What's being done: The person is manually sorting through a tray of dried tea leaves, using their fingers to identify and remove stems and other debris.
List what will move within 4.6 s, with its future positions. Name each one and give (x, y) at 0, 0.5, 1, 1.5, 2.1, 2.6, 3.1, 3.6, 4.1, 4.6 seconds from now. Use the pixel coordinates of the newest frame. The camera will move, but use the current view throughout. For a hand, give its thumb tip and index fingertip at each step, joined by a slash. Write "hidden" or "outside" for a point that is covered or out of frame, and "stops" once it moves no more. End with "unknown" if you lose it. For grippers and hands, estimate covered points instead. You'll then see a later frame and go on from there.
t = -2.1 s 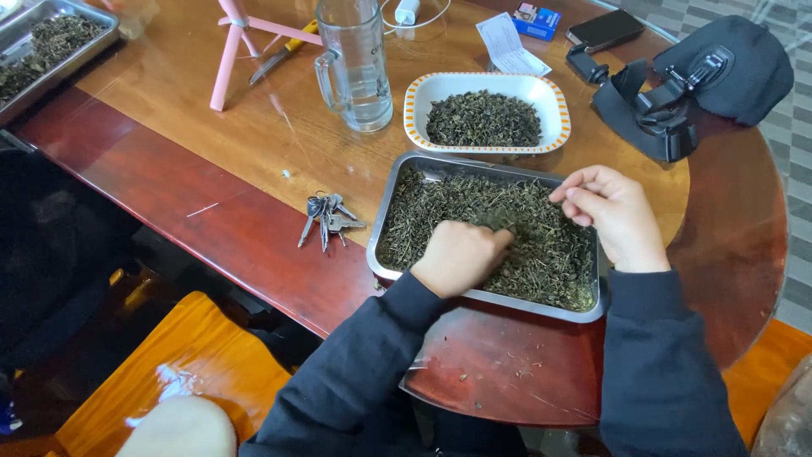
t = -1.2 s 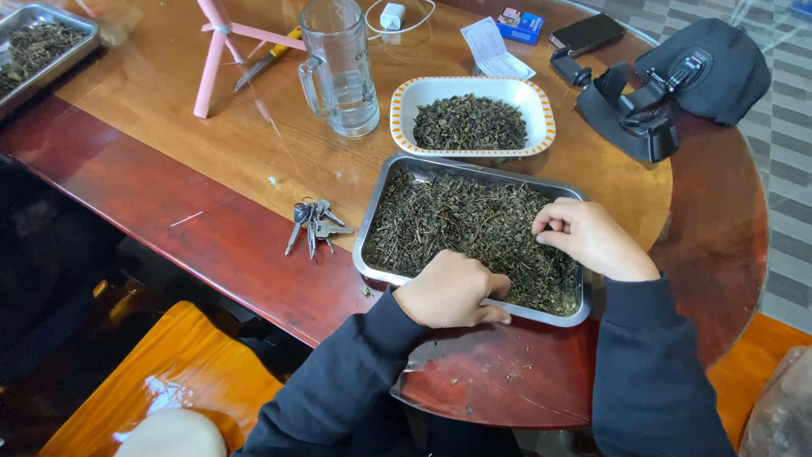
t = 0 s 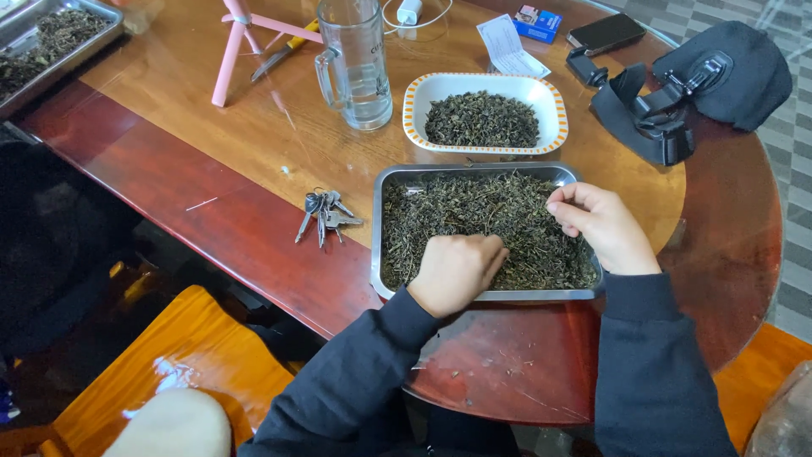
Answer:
left hand: (502, 248)/(487, 261) (493, 257)/(488, 262) (467, 244)/(471, 251) (453, 219)/(460, 220) (505, 279)/(518, 268) (467, 233)/(464, 233) (450, 206)/(452, 206) (441, 213)/(454, 213) (439, 216)/(454, 200) (436, 209)/(449, 211)
right hand: (554, 210)/(551, 204) (543, 215)/(539, 208) (546, 210)/(539, 203) (514, 263)/(512, 258) (545, 209)/(535, 196) (524, 232)/(520, 229) (495, 244)/(488, 244) (473, 248)/(472, 242) (494, 235)/(484, 232) (465, 280)/(455, 274)

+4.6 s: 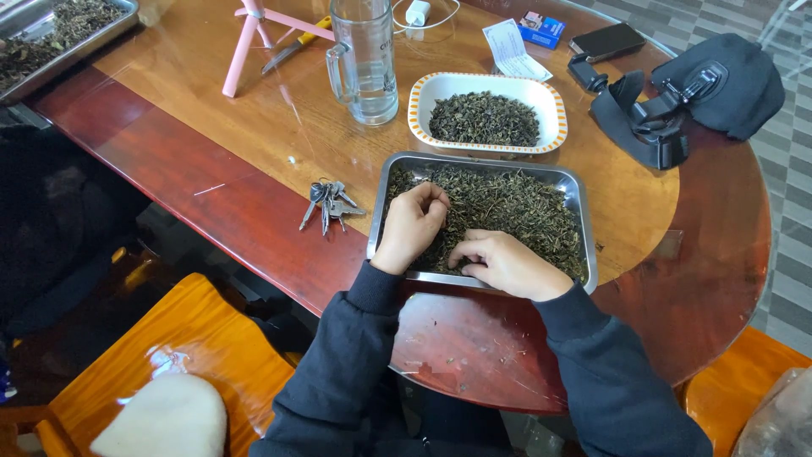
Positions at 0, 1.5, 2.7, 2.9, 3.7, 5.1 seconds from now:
left hand: (436, 203)/(448, 205) (464, 267)/(470, 254) (480, 213)/(480, 204) (460, 201)/(458, 185) (466, 195)/(467, 194) (468, 197)/(471, 194)
right hand: (461, 272)/(452, 266) (545, 190)/(534, 183) (569, 185)/(562, 179) (557, 196)/(552, 193) (517, 220)/(513, 214) (534, 222)/(533, 219)

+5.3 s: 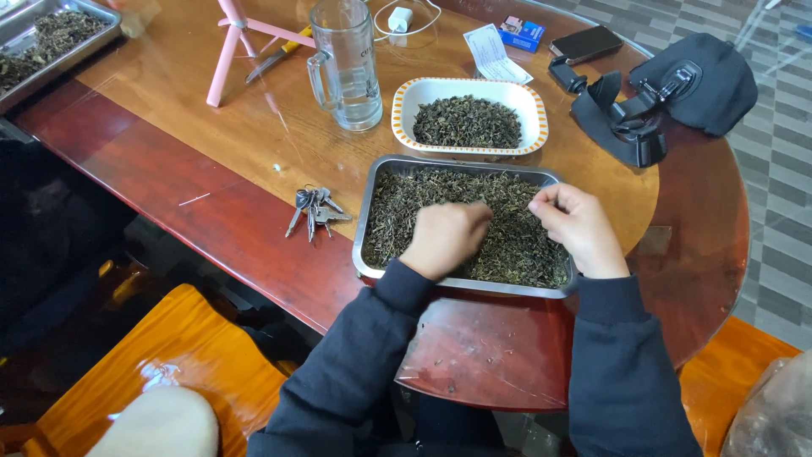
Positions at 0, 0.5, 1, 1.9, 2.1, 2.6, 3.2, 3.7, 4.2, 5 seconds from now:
left hand: (481, 221)/(483, 220) (481, 222)/(475, 222) (466, 204)/(464, 202) (498, 256)/(497, 251) (475, 227)/(476, 225) (447, 192)/(445, 188) (453, 202)/(456, 200) (516, 262)/(522, 253) (492, 225)/(487, 219) (476, 199)/(468, 202)
right hand: (534, 207)/(533, 205) (536, 213)/(534, 207) (528, 251)/(530, 249) (545, 199)/(538, 193) (543, 206)/(537, 197) (543, 259)/(546, 260) (531, 234)/(527, 235) (578, 196)/(572, 186) (532, 222)/(526, 218) (514, 256)/(517, 252)

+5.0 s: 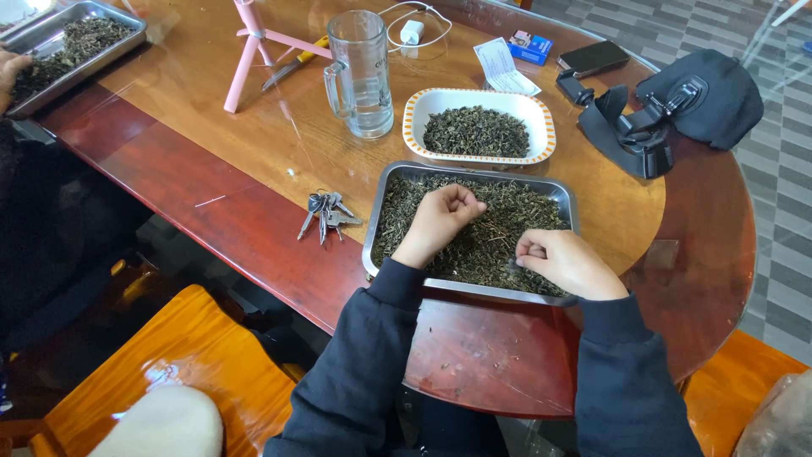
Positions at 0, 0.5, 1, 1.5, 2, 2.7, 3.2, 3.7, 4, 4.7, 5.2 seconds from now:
left hand: (484, 206)/(476, 208) (466, 180)/(460, 191) (460, 178)/(454, 189) (460, 180)/(454, 190) (456, 179)/(452, 190) (457, 190)/(460, 188) (436, 194)/(449, 189) (451, 230)/(457, 224) (455, 236)/(456, 233) (454, 220)/(457, 215) (457, 221)/(461, 216)
right hand: (521, 263)/(524, 259) (505, 257)/(507, 252) (519, 237)/(514, 225) (495, 280)/(491, 275) (523, 225)/(519, 224) (496, 258)/(493, 254) (498, 261)/(498, 254) (512, 229)/(510, 227) (526, 225)/(521, 216) (506, 268)/(507, 267) (529, 214)/(527, 214)

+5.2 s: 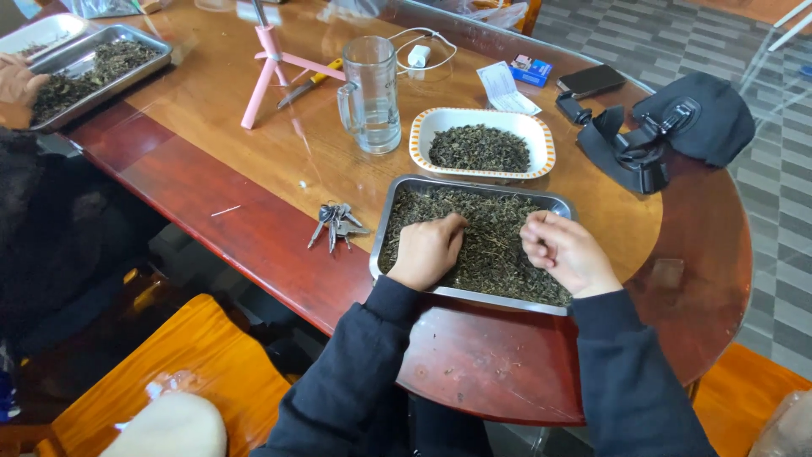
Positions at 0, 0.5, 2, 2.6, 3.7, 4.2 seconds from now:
left hand: (460, 230)/(464, 225) (498, 284)/(498, 281) (470, 230)/(470, 226) (474, 234)/(474, 229) (431, 204)/(439, 211) (482, 248)/(478, 239)
right hand: (529, 224)/(527, 224) (544, 216)/(544, 213) (580, 219)/(575, 211) (513, 258)/(502, 245) (559, 220)/(552, 214) (540, 218)/(526, 219)

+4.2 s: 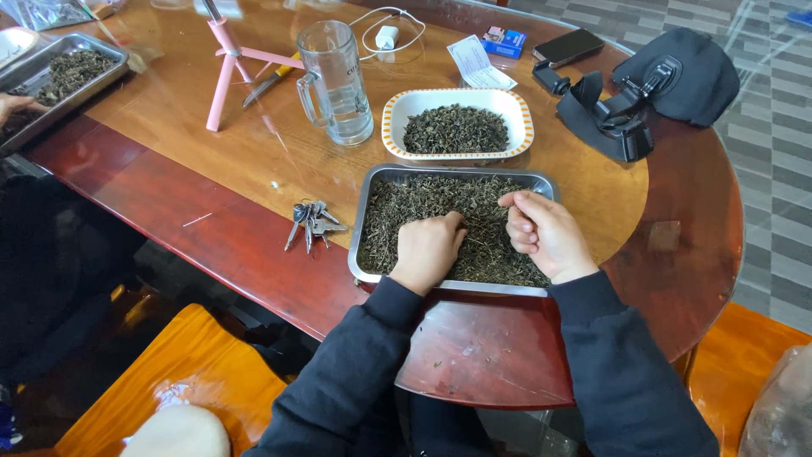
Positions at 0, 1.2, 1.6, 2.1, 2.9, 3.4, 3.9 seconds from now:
left hand: (461, 233)/(457, 225) (408, 195)/(410, 193) (379, 192)/(382, 192) (368, 194)/(372, 197) (415, 226)/(414, 226) (390, 202)/(399, 202) (406, 204)/(405, 202)
right hand: (517, 197)/(503, 199) (516, 202)/(512, 203) (495, 213)/(489, 207) (475, 230)/(463, 220) (493, 220)/(480, 211) (447, 255)/(441, 260) (479, 225)/(469, 222)

